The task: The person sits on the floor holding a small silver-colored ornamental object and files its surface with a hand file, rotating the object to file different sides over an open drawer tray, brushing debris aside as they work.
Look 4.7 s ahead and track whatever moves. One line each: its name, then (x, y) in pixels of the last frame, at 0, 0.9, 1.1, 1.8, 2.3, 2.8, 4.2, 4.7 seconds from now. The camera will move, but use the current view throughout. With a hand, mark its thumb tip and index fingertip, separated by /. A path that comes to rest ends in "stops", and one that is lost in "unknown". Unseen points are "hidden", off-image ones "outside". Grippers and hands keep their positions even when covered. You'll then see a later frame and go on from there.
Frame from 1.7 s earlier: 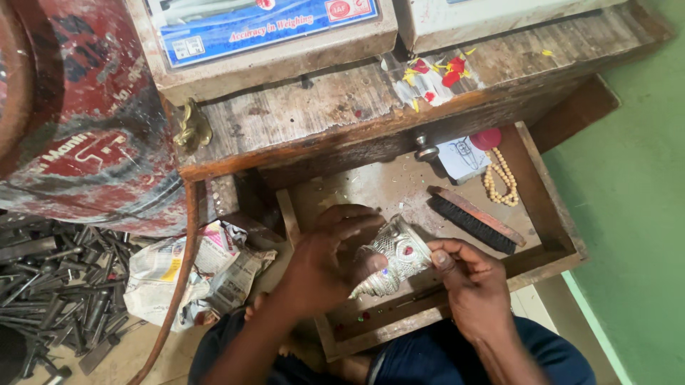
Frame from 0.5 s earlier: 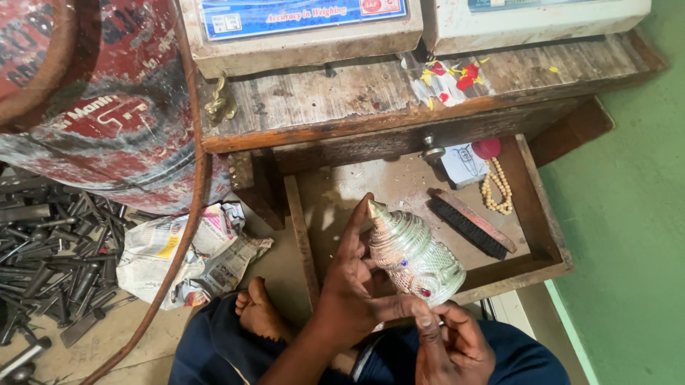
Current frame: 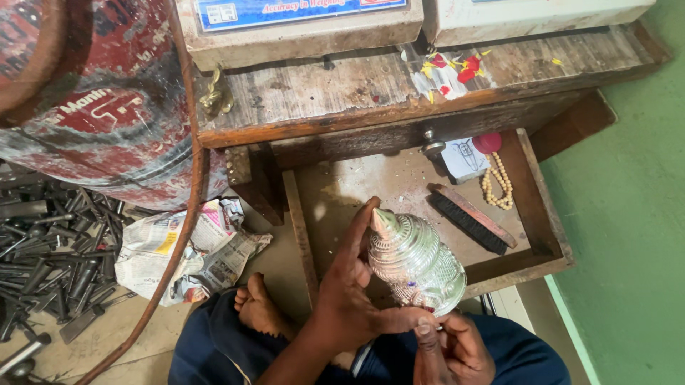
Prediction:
silver ornamental crown: (415, 262) (407, 262) (406, 261) (369, 239) (366, 240) (393, 247) (361, 268) (363, 276)
metal hand file: hidden hidden hidden hidden hidden (490, 370) (410, 290) (398, 284)
left hand: (425, 320)/(374, 200) (416, 309)/(375, 200) (413, 309)/(373, 200) (401, 273)/(340, 190) (400, 267)/(335, 200) (415, 274)/(381, 199) (383, 279)/(351, 236) (370, 284)/(352, 240)
right hand: (424, 320)/(436, 313) (415, 324)/(423, 317) (415, 325)/(424, 317) outside outside outside (423, 331)/(428, 299) (416, 328)/(415, 297)

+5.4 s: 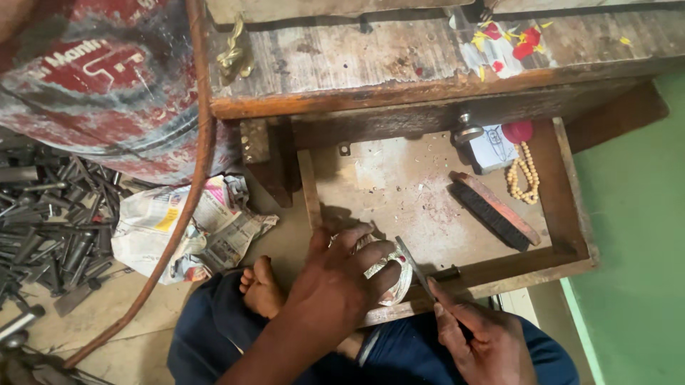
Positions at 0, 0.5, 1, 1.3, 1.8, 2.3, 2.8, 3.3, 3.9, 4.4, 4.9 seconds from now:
silver ornamental crown: (383, 269) (385, 272) (387, 272) (385, 271) (384, 274) (384, 272) (383, 273) (384, 272) (396, 234) (389, 236) (389, 245)
metal hand file: (415, 268) (409, 269) (406, 272) (406, 272) (399, 269) (436, 264) (398, 270) (462, 248) (460, 264) (442, 275) (456, 287)
left hand: (379, 289)/(394, 268) (375, 293)/(393, 271) (374, 296)/(396, 273) (373, 301)/(396, 272) (374, 302)/(395, 275) (376, 304)/(392, 276) (377, 302)/(394, 276) (375, 305)/(391, 276) (370, 256)/(384, 229) (387, 273)/(385, 238) (368, 282)/(369, 253)
right hand: (441, 315)/(435, 286) (440, 316)/(432, 285) (446, 330)/(428, 294) (451, 333)/(431, 297) (440, 330)/(425, 290) (464, 319)/(457, 291) (442, 325)/(428, 290) (456, 278)/(452, 257) (429, 254)/(448, 260) (406, 263)/(424, 278) (446, 329)/(458, 288)

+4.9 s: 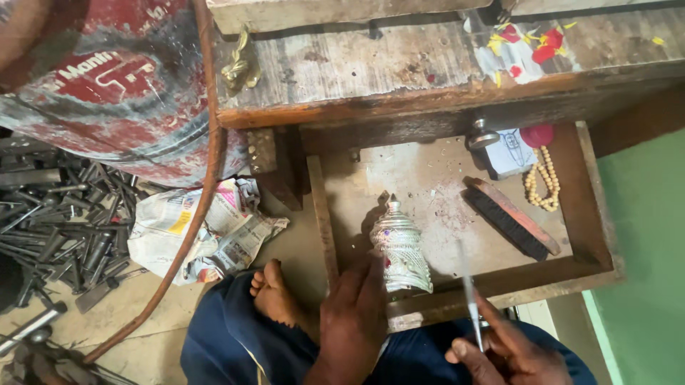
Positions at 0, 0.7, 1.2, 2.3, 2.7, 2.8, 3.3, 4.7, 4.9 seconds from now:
silver ornamental crown: (400, 250) (409, 256) (409, 255) (415, 255) (415, 254) (415, 253) (417, 252) (415, 255) (414, 257)
metal hand file: (470, 294) (419, 293) (420, 291) (416, 285) (429, 288) (410, 267) (417, 273) (419, 286) (415, 285)
left hand: (378, 288)/(380, 258) (390, 296)/(388, 266) (395, 302)/(392, 269) stops
right hand: (459, 338)/(473, 296) (453, 338)/(446, 318) (454, 335)/(438, 307) (446, 326)/(432, 301) (453, 323)/(436, 297) (454, 322)/(437, 294) (450, 334)/(439, 303) (445, 333)/(430, 305) (432, 333)/(417, 298)

